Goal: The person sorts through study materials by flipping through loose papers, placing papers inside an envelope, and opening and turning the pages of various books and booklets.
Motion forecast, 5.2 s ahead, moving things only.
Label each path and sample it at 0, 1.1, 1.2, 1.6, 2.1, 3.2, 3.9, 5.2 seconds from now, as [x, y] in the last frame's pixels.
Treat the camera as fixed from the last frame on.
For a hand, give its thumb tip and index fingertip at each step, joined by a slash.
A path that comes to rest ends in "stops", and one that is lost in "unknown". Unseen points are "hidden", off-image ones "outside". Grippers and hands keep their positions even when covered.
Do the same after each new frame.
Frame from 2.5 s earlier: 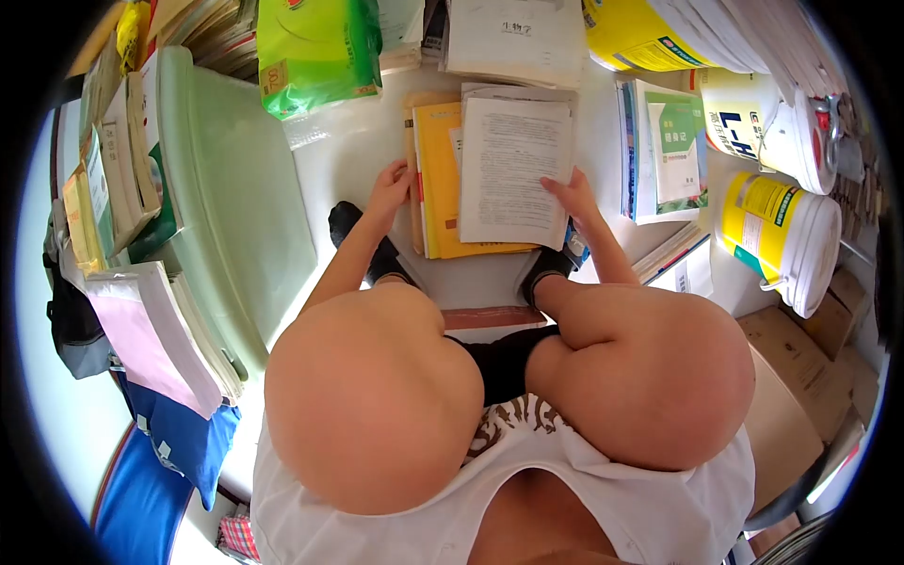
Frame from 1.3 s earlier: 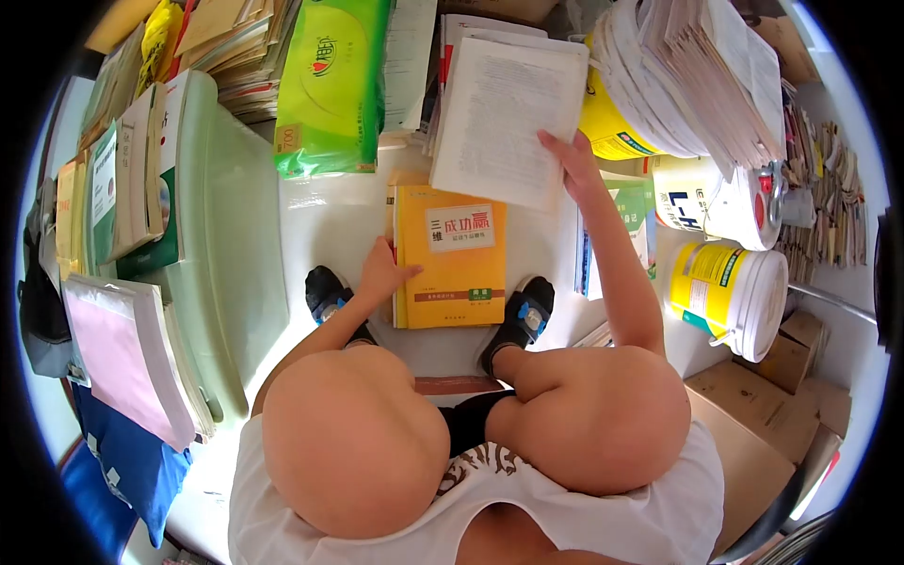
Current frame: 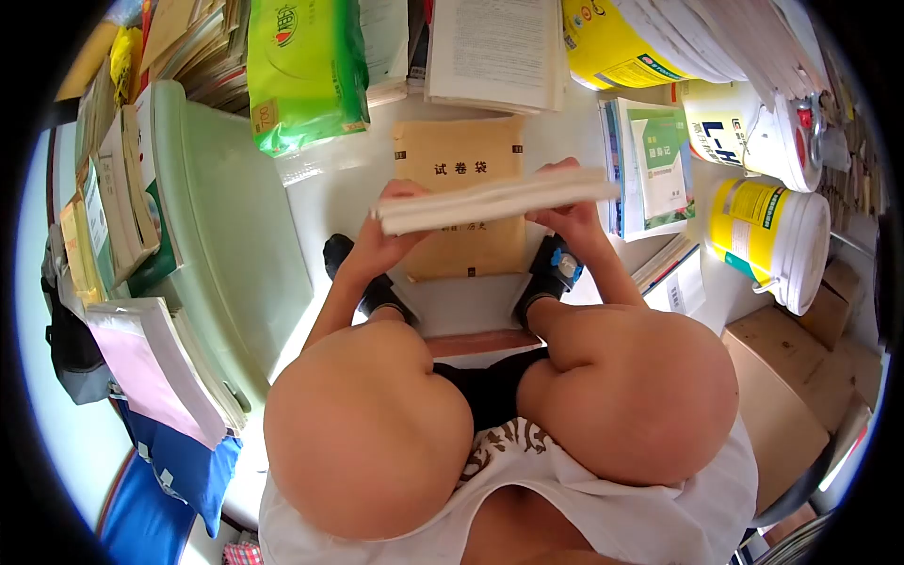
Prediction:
stack of loose printed papers: [494, 49] [494, 49] [494, 49] [494, 49] [494, 49] [494, 49] [499, 62] [516, 180]
orange-yellow workbook: [492, 201] [736, 285] [735, 295] [674, 239] [597, 224] [408, 134] stops
brown paper envelope: [458, 184] [458, 184] [458, 184] [458, 184] [448, 190] [459, 219] [454, 215] [454, 215]
left hand: [432, 226]/[424, 188] [612, 270]/[616, 232] [611, 276]/[613, 241] [470, 193]/[455, 168] [440, 202]/[427, 181] [416, 222]/[407, 196] [426, 114]/[450, 126] [457, 206]/[456, 188]
right hand: [526, 212]/[536, 180] [673, 268]/[672, 254] [675, 278]/[675, 264] [629, 225]/[625, 212] [591, 215]/[585, 205] [568, 154]/[561, 153] [553, 112]/[558, 102] [537, 204]/[536, 175]

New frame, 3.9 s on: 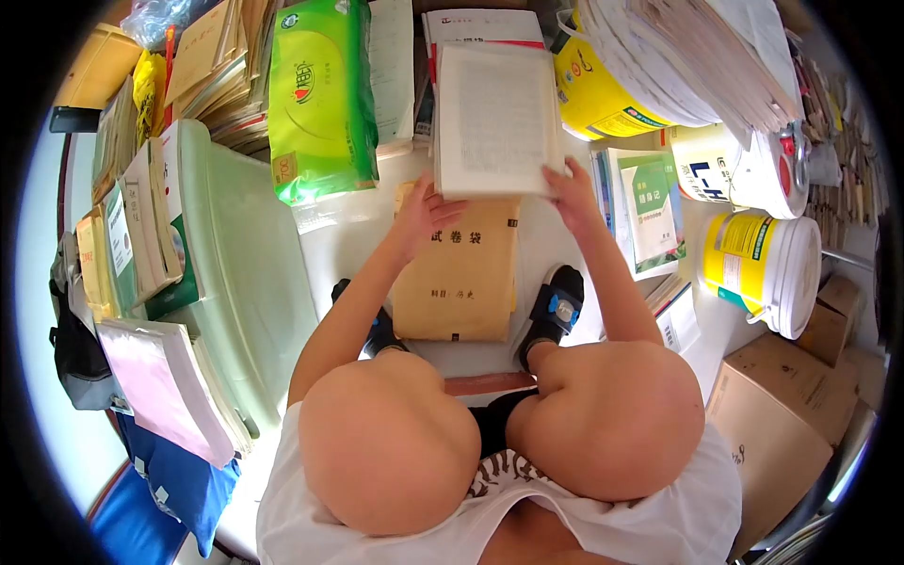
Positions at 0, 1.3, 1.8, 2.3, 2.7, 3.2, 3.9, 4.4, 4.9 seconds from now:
stack of loose printed papers: [497, 120] [511, 234] [610, 214] [629, 195] [556, 160] [512, 167] [521, 170] [510, 187] [504, 187]
brown paper envelope: [455, 266] [455, 266] [455, 268] [468, 276] [473, 290] stops
left hand: [430, 173]/[452, 182] [457, 258]/[456, 241] [450, 202]/[448, 192] [462, 253]/[463, 244] [472, 280]/[470, 277] [470, 274]/[471, 268] [454, 218]/[451, 214] [454, 219]/[451, 212] [441, 246]/[431, 231]
right hand: [546, 168]/[551, 157] [530, 256]/[530, 229] [629, 245]/[641, 227] [648, 225]/[661, 208] [593, 186]/[604, 165] [541, 183]/[545, 161] [546, 191]/[545, 173] [527, 220]/[526, 205] [533, 218]/[536, 197]

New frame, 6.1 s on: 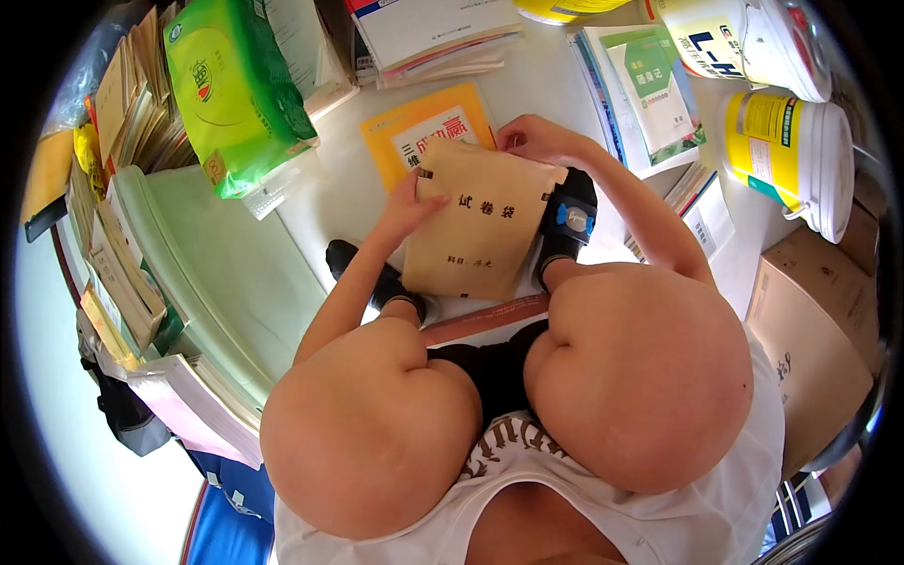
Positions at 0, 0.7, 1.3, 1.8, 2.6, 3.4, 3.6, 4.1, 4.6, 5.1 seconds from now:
stack of loose printed papers: hidden [456, 195] [446, 182] [436, 154] hidden hidden hidden hidden hidden hidden
orange-yellow workbook: [424, 134] [424, 134] [424, 134] [424, 134] [424, 134] [377, 169] [365, 203] [364, 266] [437, 175] [432, 177]
brown paper envelope: [480, 219] [461, 218] [455, 210] [446, 168] [462, 189] [469, 176] [471, 179] [490, 181] [374, 176] [474, 81]
left hand: [448, 197]/[433, 170] [398, 220]/[374, 176] [390, 212]/[386, 174] [388, 197]/[381, 167] [389, 197]/[377, 184] [404, 178]/[403, 159] [386, 206]/[370, 176] [347, 281]/[334, 227] [400, 176]/[394, 164] [387, 171]/[367, 164]
right hand: [503, 158]/[509, 158] [505, 183]/[490, 148] [498, 178]/[485, 149] [500, 157]/[494, 132] [500, 181]/[497, 161] [515, 161]/[510, 150] [514, 165]/[510, 153] [495, 159]/[489, 141] [482, 125]/[473, 128] [463, 170]/[469, 133]

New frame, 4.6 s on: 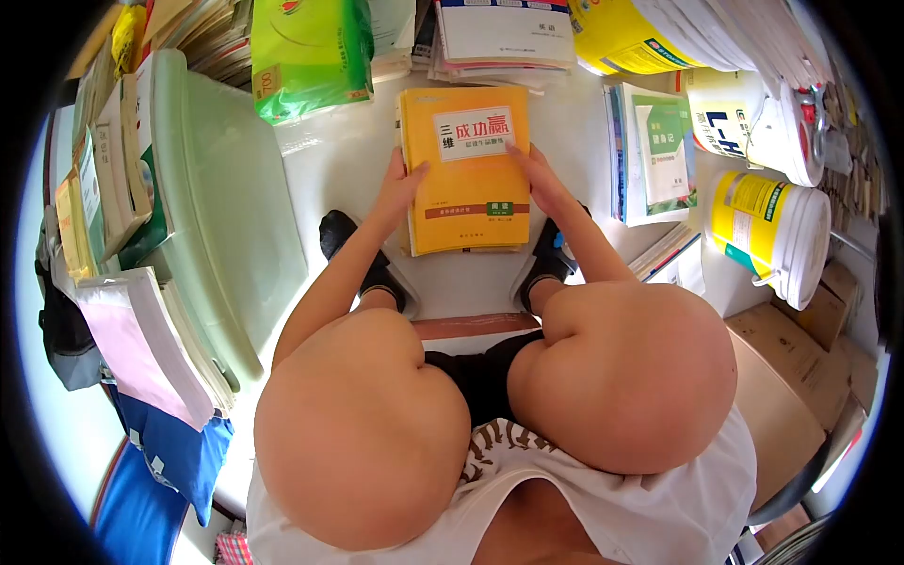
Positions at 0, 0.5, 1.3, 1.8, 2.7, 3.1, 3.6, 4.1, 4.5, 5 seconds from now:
orange-yellow workbook: [466, 169] [462, 169] [473, 162] [465, 181] [462, 182] [482, 265] stops
brown paper envelope: [401, 155] [524, 97] [479, 130] [469, 86] [453, 89] [453, 89] [453, 89] hidden hidden hidden
red and white test booklet: [504, 28] [504, 28] [504, 28] [504, 28] [504, 28] [502, 4] [498, 11] [491, 131] [474, 187] [444, 193]
left hand: [428, 162]/[422, 150] [417, 153]/[396, 144] [438, 188]/[424, 159] [430, 180]/[424, 165] [406, 172]/[400, 152] [426, 184]/[430, 173] [440, 109]/[440, 94] [445, 161]/[440, 137] [424, 216]/[423, 191] [477, 189]/[474, 168]
right hand: [516, 139]/[502, 141] [493, 172]/[503, 142] [511, 184]/[516, 160] [497, 175]/[504, 151] [493, 65]/[498, 27] [489, 51]/[475, 19] [510, 73]/[486, 47] [507, 185]/[497, 157] [522, 196]/[522, 188] [485, 205]/[484, 172]

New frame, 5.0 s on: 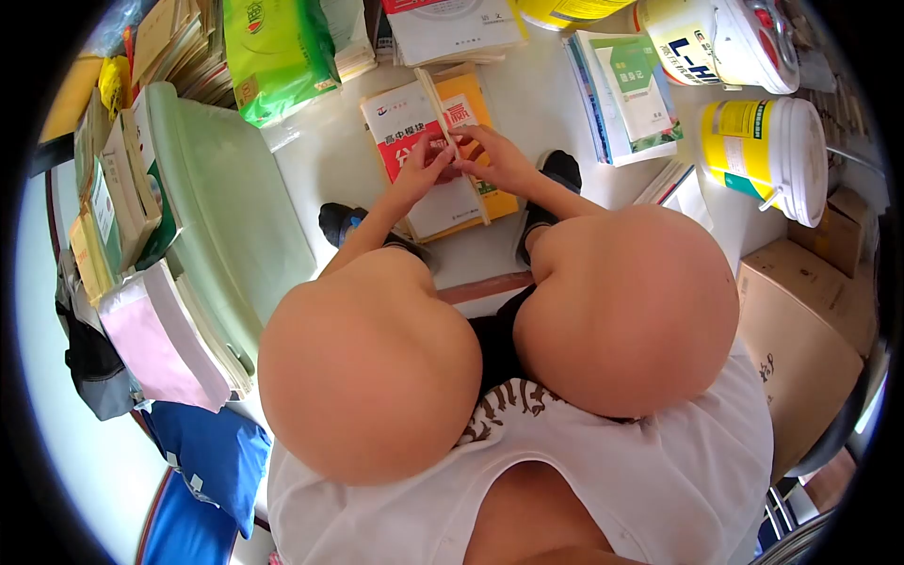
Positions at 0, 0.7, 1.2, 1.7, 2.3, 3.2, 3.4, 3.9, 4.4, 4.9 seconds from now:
red and white test booklet: [421, 158] [419, 155] [434, 153] [432, 148] [421, 151] [411, 157] [408, 160] [440, 157] [446, 148] [410, 121]
printed test sheet with dark picture: hidden hidden [466, 113] [466, 113] [465, 122] [495, 127] [509, 119] [562, 101] [529, 87] [472, 136]
left hand: [450, 148]/[447, 132] [456, 145]/[439, 143] [406, 163]/[410, 157] [347, 167]/[351, 156] [343, 165]/[346, 152] [335, 178]/[334, 168] [328, 184]/[325, 174] [394, 164]/[389, 149] [429, 146]/[426, 138] [426, 149]/[417, 142]
right hand: [459, 160]/[453, 131] [469, 142]/[461, 145] [495, 140]/[495, 140] [549, 123]/[546, 127] [456, 128]/[482, 84] [475, 118]/[471, 59] [514, 118]/[518, 58] [607, 95]/[602, 76] [610, 54]/[588, 49] [516, 110]/[526, 107]

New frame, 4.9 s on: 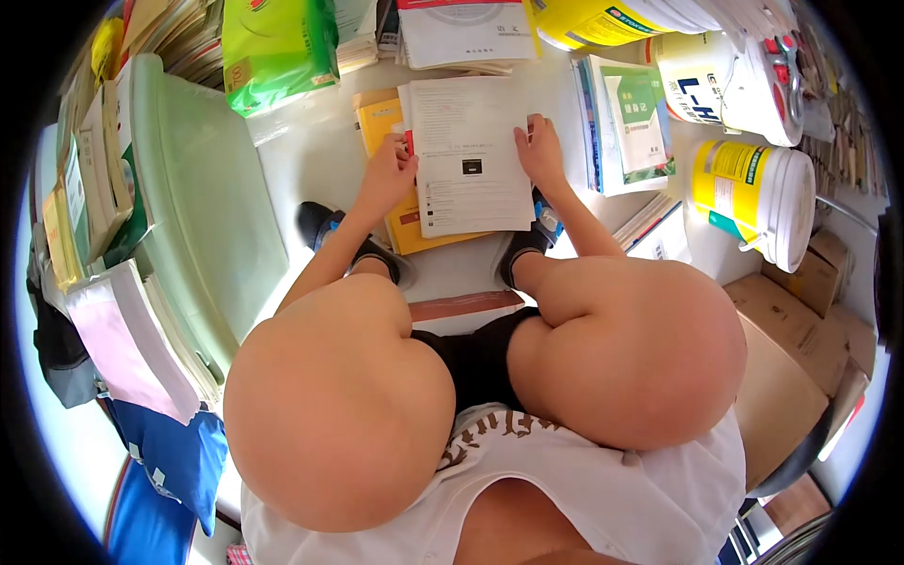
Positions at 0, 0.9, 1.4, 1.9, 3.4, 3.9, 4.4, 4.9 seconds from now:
printed test sheet with dark picture: [472, 155] [433, 165] [468, 244] stops
white book with red title band: [466, 28] [466, 28] outside outside [469, 150] [471, 149] [463, 167] [328, 202]
yellow booklet with red label: hidden hidden outside outside [541, 124] stops
left hand: [418, 159]/[409, 149] [387, 179]/[372, 179] [409, 59]/[397, 59] [433, 75]/[434, 81] [416, 176]/[408, 131] [423, 171]/[406, 126] [436, 139]/[410, 114] [301, 187]/[304, 179]
right hand: [516, 129]/[526, 127] [489, 150]/[498, 139] [525, 44]/[545, 30] [527, 73]/[535, 73] [492, 147]/[501, 141] [478, 144]/[491, 122] [458, 146]/[443, 134] [423, 188]/[392, 182]

